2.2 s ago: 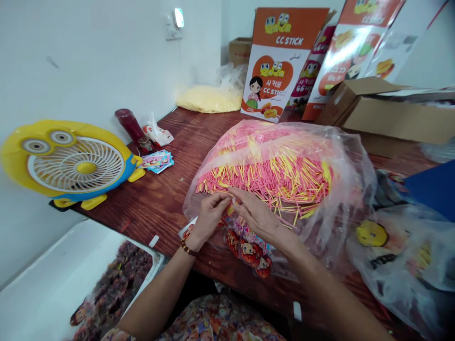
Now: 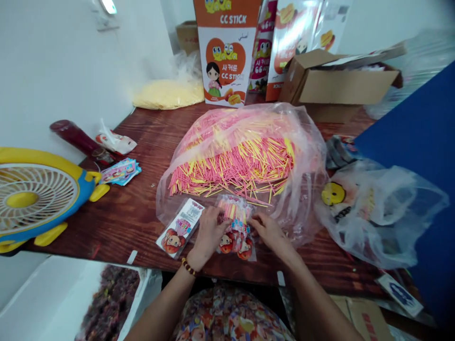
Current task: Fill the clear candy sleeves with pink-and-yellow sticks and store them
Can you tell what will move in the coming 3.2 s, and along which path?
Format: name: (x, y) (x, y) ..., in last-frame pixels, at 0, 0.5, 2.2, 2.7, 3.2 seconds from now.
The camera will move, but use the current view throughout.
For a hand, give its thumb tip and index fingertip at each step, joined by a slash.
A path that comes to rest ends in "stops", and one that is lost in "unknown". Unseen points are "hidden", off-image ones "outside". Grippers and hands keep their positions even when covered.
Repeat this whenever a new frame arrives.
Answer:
stack of filled candy sleeves: (239, 230) (235, 230) (222, 223) (218, 228) (202, 233)
right hand: (250, 220)/(250, 222) (245, 219)/(246, 217) (225, 242)/(227, 211) (220, 246)/(222, 218) (201, 245)/(207, 220)

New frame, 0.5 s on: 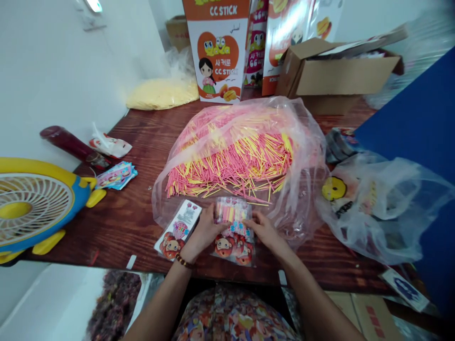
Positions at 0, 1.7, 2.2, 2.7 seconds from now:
stack of filled candy sleeves: (234, 230) (220, 225) (215, 230) (197, 238)
right hand: (244, 219)/(246, 217) (224, 244)/(225, 212) (218, 248)/(220, 219) (199, 249)/(204, 223)

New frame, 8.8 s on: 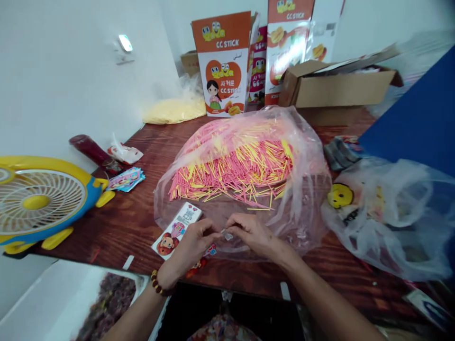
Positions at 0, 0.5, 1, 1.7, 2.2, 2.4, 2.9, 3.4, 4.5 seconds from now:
clear candy sleeve with cartoon girl: (208, 251) (217, 253) (222, 258) (231, 268) (231, 272) (231, 272) (229, 265) (215, 251) (217, 231)
bunch of pink and yellow sticks: hidden hidden hidden hidden hidden (290, 185) (242, 206) (245, 205) (220, 214)
left hand: (224, 234)/(219, 241) (233, 236)/(232, 243) (234, 239)/(232, 250) (245, 251)/(244, 259) (243, 255)/(241, 263) (243, 254)/(241, 262) (237, 247)/(238, 254) (219, 233)/(220, 239) (221, 216)/(224, 215)
right hand: (228, 228)/(227, 233) (237, 231)/(237, 235) (276, 190)/(276, 194) (281, 188)/(280, 188) (291, 187)/(284, 187) (291, 186)/(283, 187) (238, 207)/(236, 205) (239, 208)/(237, 208) (224, 213)/(215, 201)

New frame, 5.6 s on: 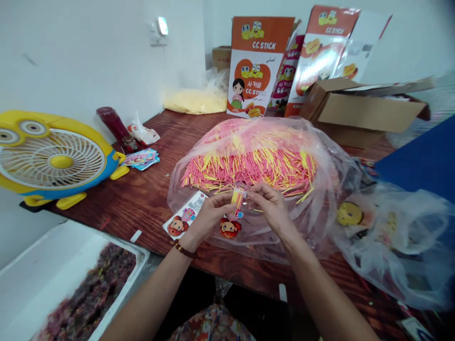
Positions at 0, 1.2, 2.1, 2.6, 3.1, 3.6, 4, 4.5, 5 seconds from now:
clear candy sleeve with cartoon girl: (233, 214) (236, 217) (233, 222) stops
bunch of pink and yellow sticks: (237, 200) (237, 206) (235, 208) (236, 217) stops
left hand: (238, 206)/(240, 199) (243, 214)/(242, 213) (243, 217)/(239, 215) (217, 211)/(219, 204) (199, 205)/(200, 199) (199, 203)/(199, 195) (199, 202)/(196, 194) (200, 201)/(198, 195) (198, 197)/(198, 198)
right hand: (247, 194)/(249, 196) (247, 194)/(247, 200) (241, 203)/(244, 205) (239, 208)/(246, 213) (259, 196)/(255, 189) (247, 188)/(252, 186) (247, 186)/(248, 185) (256, 182)/(255, 185) unknown

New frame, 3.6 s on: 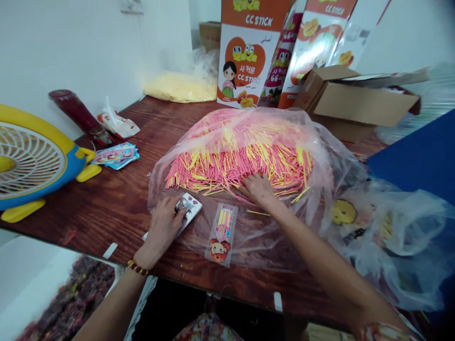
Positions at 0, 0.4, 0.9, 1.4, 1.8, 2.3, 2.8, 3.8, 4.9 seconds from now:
clear candy sleeve with cartoon girl: (182, 213) (182, 213) (182, 213) (176, 223) (179, 225) (179, 224) (177, 226) (218, 263) (229, 257)
bunch of pink and yellow sticks: hidden hidden hidden hidden (253, 193) (263, 194) (254, 209) (259, 210) (264, 212)
left hand: (185, 208)/(185, 198) (185, 206)/(183, 197) (186, 205)/(184, 198) (184, 201)/(185, 201) (183, 201)/(184, 202) (182, 200)/(184, 200) (179, 199)/(182, 196) (231, 235)/(225, 234) (235, 238)/(236, 245)
right hand: (240, 187)/(245, 184) (240, 185)/(241, 183) (249, 181)/(248, 184) unknown

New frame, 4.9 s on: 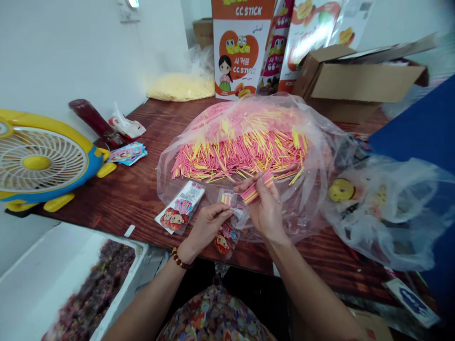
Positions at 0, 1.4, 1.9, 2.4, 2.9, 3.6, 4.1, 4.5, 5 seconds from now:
clear candy sleeve with cartoon girl: (229, 228) (218, 210) (223, 215) stops
bunch of pink and yellow sticks: (257, 188) (222, 194) (225, 204) stops
clear candy sleeve with cartoon girl: hidden hidden hidden (180, 207) (190, 199) (187, 203) (184, 206) (190, 210) (199, 214)
left hand: (233, 211)/(235, 218) (220, 191)/(227, 187) (215, 202)/(220, 191) (222, 219)/(227, 210) (190, 196)/(187, 187) (185, 190)/(187, 189) (189, 189)/(189, 190) (196, 190)/(193, 191) (205, 194)/(202, 195)
right hand: (259, 178)/(254, 179) (234, 187)/(234, 191) (230, 191)/(232, 195) (240, 169)/(239, 171) (240, 148)/(240, 148) (236, 147)/(238, 146) unknown

